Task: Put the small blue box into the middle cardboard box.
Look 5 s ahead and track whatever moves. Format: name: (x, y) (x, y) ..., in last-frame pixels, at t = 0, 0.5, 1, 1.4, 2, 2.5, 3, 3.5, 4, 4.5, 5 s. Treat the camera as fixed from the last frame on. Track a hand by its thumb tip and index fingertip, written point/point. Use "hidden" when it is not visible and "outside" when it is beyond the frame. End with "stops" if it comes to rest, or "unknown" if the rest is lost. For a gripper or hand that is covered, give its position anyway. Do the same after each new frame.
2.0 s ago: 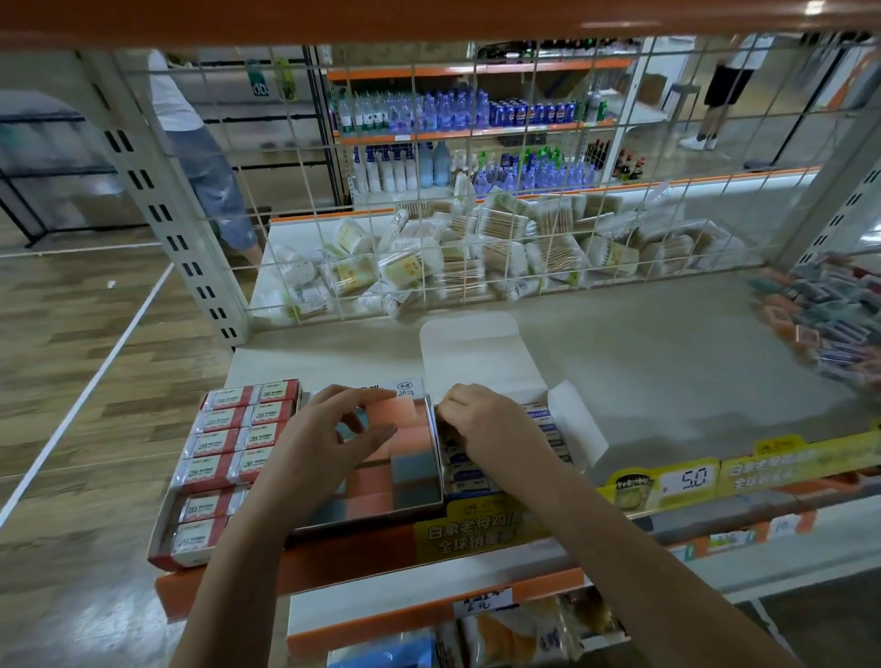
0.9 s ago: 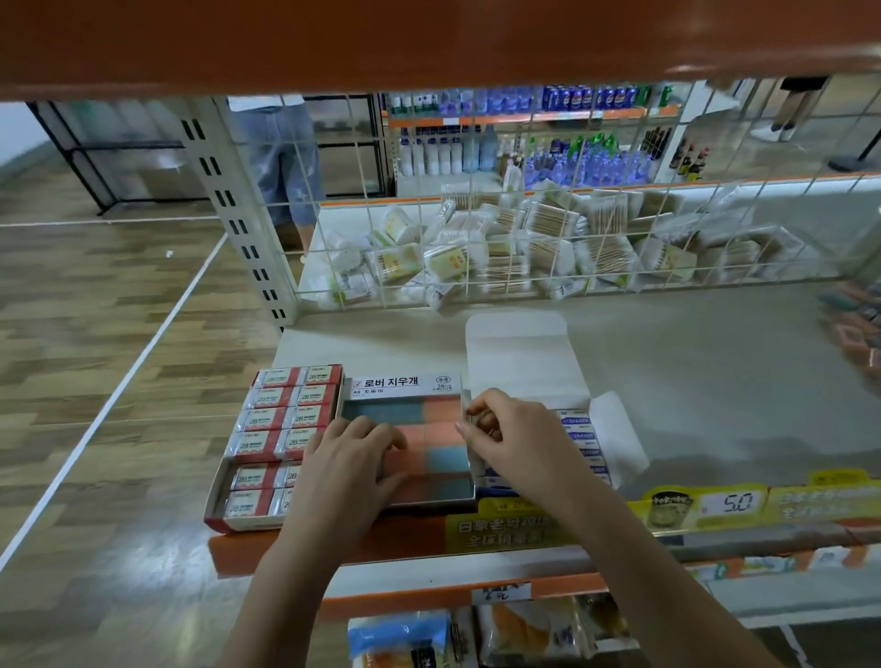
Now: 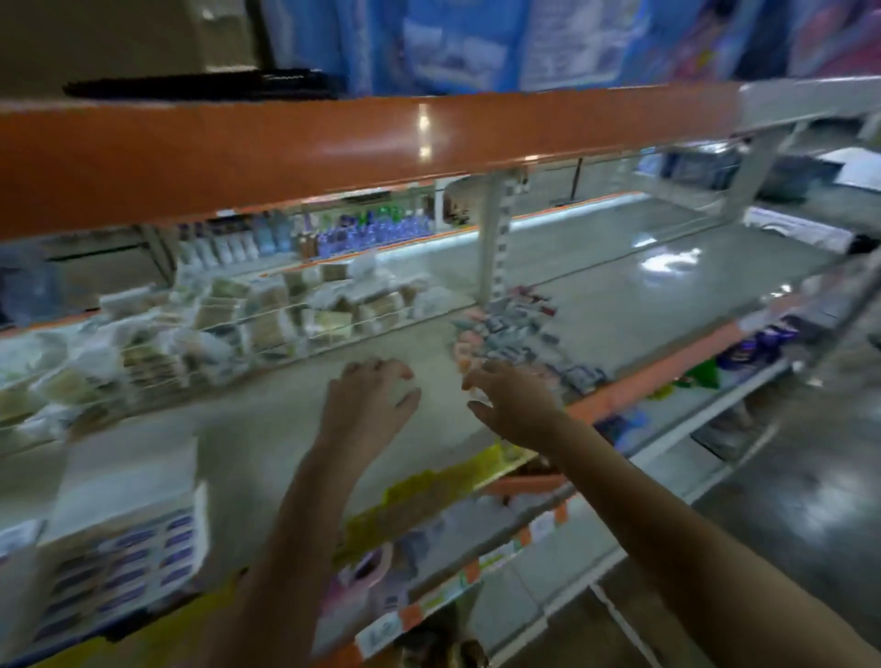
small blue-and-white box: hidden hidden hidden (487, 324) (425, 373) (84, 642) outside outside outside outside (148, 517)
small red-and-white box: hidden hidden (540, 305) (544, 303) (455, 350) (174, 555) outside outside outside outside outside
left hand: (416, 385)/(408, 370) (508, 335)/(506, 323) (485, 324)/(490, 316) (490, 317)/(481, 314) (423, 383)/(419, 370) outside/(60, 643) outside outside outside outside (140, 515)/(151, 490)
right hand: (466, 395)/(462, 376) (567, 340)/(560, 329) (543, 306)/(550, 299) (549, 303)/(545, 295) (461, 351)/(448, 336) (193, 578)/(167, 544) outside outside outside (31, 549)/(38, 528) (201, 495)/(222, 480)

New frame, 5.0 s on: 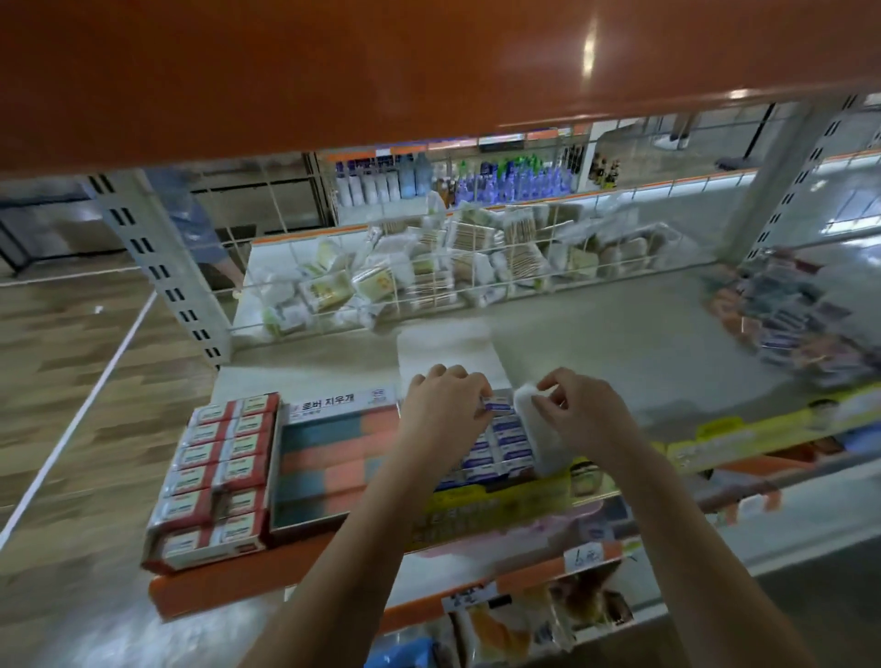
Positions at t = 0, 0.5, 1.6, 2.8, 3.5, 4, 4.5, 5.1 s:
small blue-and-white box: hidden hidden hidden (832, 309) (758, 360) (564, 529) (439, 452) (441, 415)
small blue-and-white box: hidden hidden hidden outside (796, 356) (636, 461) (492, 415) (467, 409)
left hand: (495, 397)/(492, 379) (499, 391)/(496, 380) (814, 373)/(793, 341) (832, 310)/(832, 297) (751, 366)/(747, 353) (573, 543)/(544, 522) (439, 465)/(423, 441) (439, 405)/(440, 389)
right hand: (532, 392)/(539, 384) (530, 390)/(533, 381) (857, 396)/(856, 368) outside (791, 373)/(792, 352) (627, 479)/(634, 463) (491, 425)/(479, 412) (469, 408)/(459, 401)

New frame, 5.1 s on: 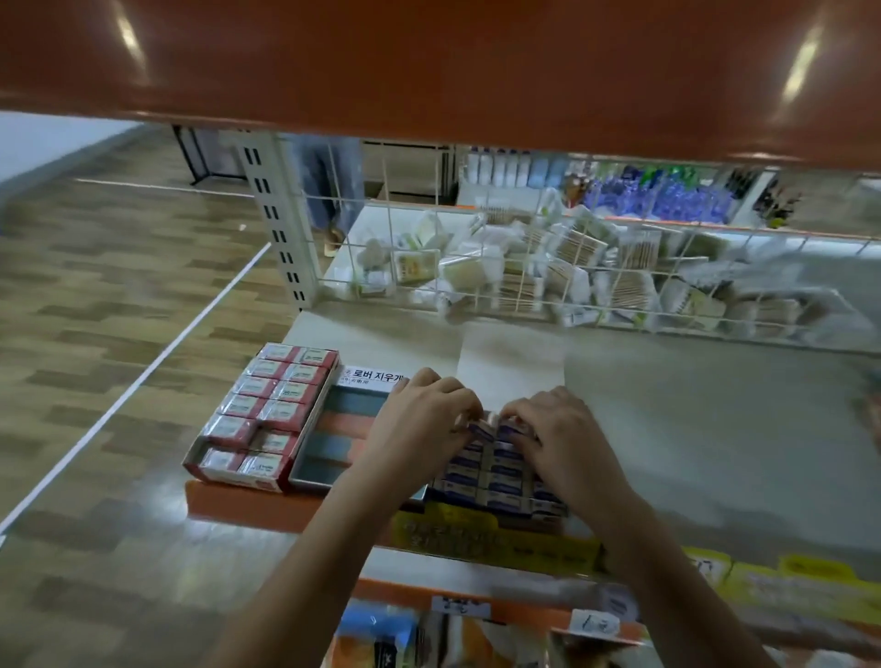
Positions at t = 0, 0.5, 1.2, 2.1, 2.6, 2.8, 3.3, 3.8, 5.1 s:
small blue-and-white box: hidden hidden hidden hidden hidden hidden outside outside (657, 619)
left hand: (481, 419)/(488, 403) (484, 403)/(487, 393) (472, 396)/(479, 396) (454, 390)/(449, 373) (859, 535)/(855, 504) outside outside outside outside
right hand: (513, 432)/(505, 420) (513, 443)/(512, 440) (515, 432)/(514, 433) (570, 426)/(574, 422) outside outside outside outside (670, 654)/(650, 613)

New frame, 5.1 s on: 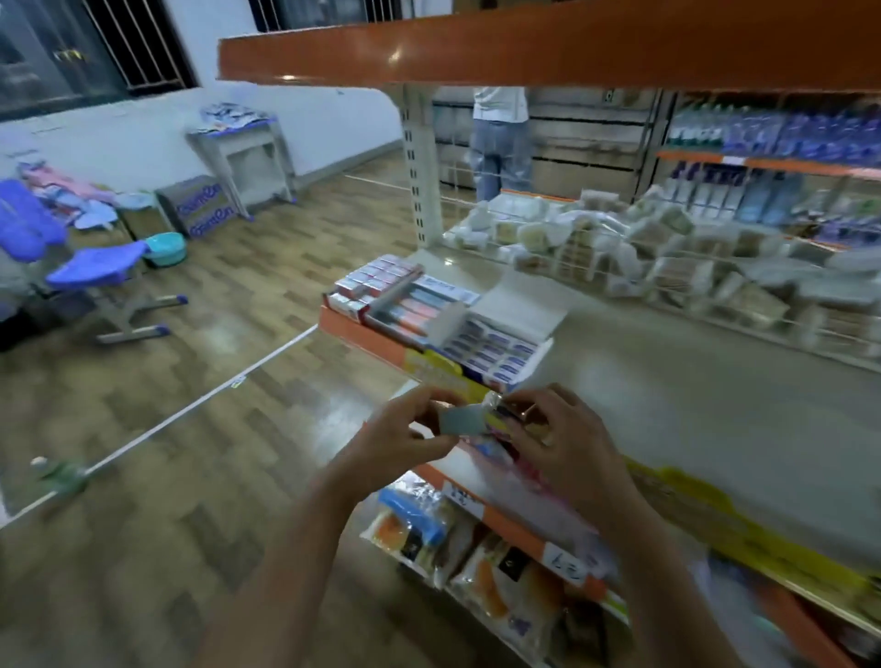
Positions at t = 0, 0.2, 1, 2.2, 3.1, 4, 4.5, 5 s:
small teal block: (463, 419) (423, 385) (412, 288) (416, 330) (424, 337) hidden hidden hidden
small blue-and-white box: (505, 408) (476, 373) (475, 332) hidden hidden hidden hidden hidden
left hand: (455, 439)/(469, 401) (421, 403)/(430, 370) (412, 299)/(416, 277) (415, 325)/(426, 318) (468, 278)/(485, 271) outside outside outside
right hand: (499, 419)/(500, 399) (476, 382)/(474, 365) (467, 323)/(472, 320) (444, 315)/(443, 323) (482, 314)/(497, 305) outside outside outside

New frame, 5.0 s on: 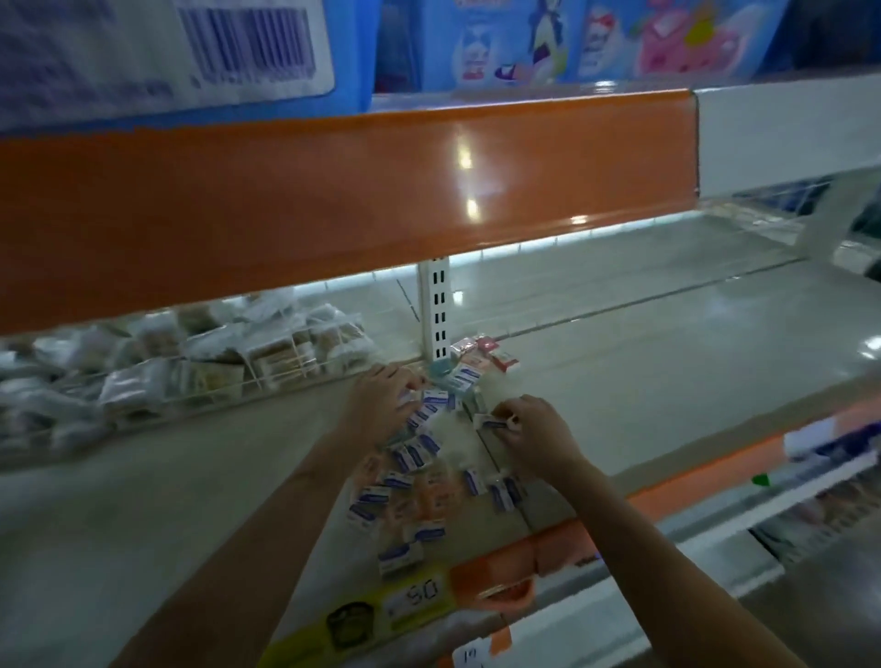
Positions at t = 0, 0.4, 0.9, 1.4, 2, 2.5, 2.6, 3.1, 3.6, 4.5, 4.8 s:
small blue-and-white box: (409, 398) (293, 475) outside outside outside outside hidden hidden hidden hidden hidden
small blue-and-white box: (491, 421) (356, 454) outside outside outside hidden hidden hidden hidden hidden hidden
small blue-and-white box: hidden hidden hidden hidden hidden hidden hidden hidden hidden (514, 489) (521, 467)
left hand: (420, 395)/(416, 385) (272, 491)/(265, 480) outside outside outside outside outside outside outside (405, 430)/(412, 408) (408, 419)/(413, 402)
right hand: (493, 424)/(494, 412) (356, 461)/(354, 443) outside outside outside outside outside outside outside/(3, 581) (502, 490)/(525, 473) (516, 467)/(526, 454)

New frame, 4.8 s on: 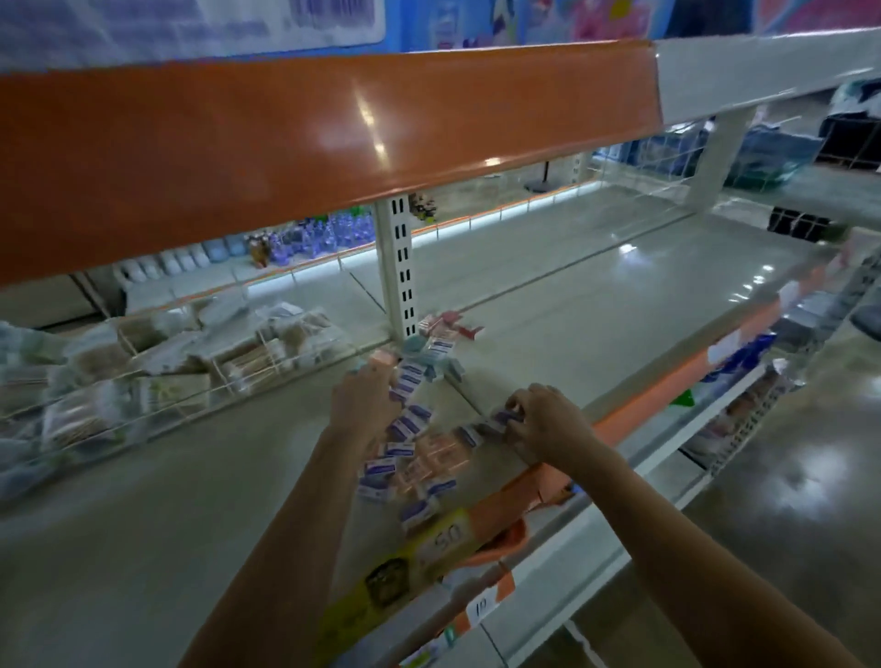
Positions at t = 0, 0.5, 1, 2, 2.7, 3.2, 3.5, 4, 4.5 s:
small blue-and-white box: hidden hidden (392, 399) outside outside outside hidden hidden hidden
small blue-and-white box: (507, 416) (508, 395) (471, 380) outside outside hidden hidden hidden hidden
left hand: (393, 395)/(394, 379) (400, 398)/(388, 379) (390, 405)/(377, 392) outside outside outside outside outside (216, 667)/(230, 595)
right hand: (503, 415)/(508, 404) (502, 393)/(498, 384) (467, 381)/(454, 371) outside outside outside outside outside (287, 636)/(307, 562)

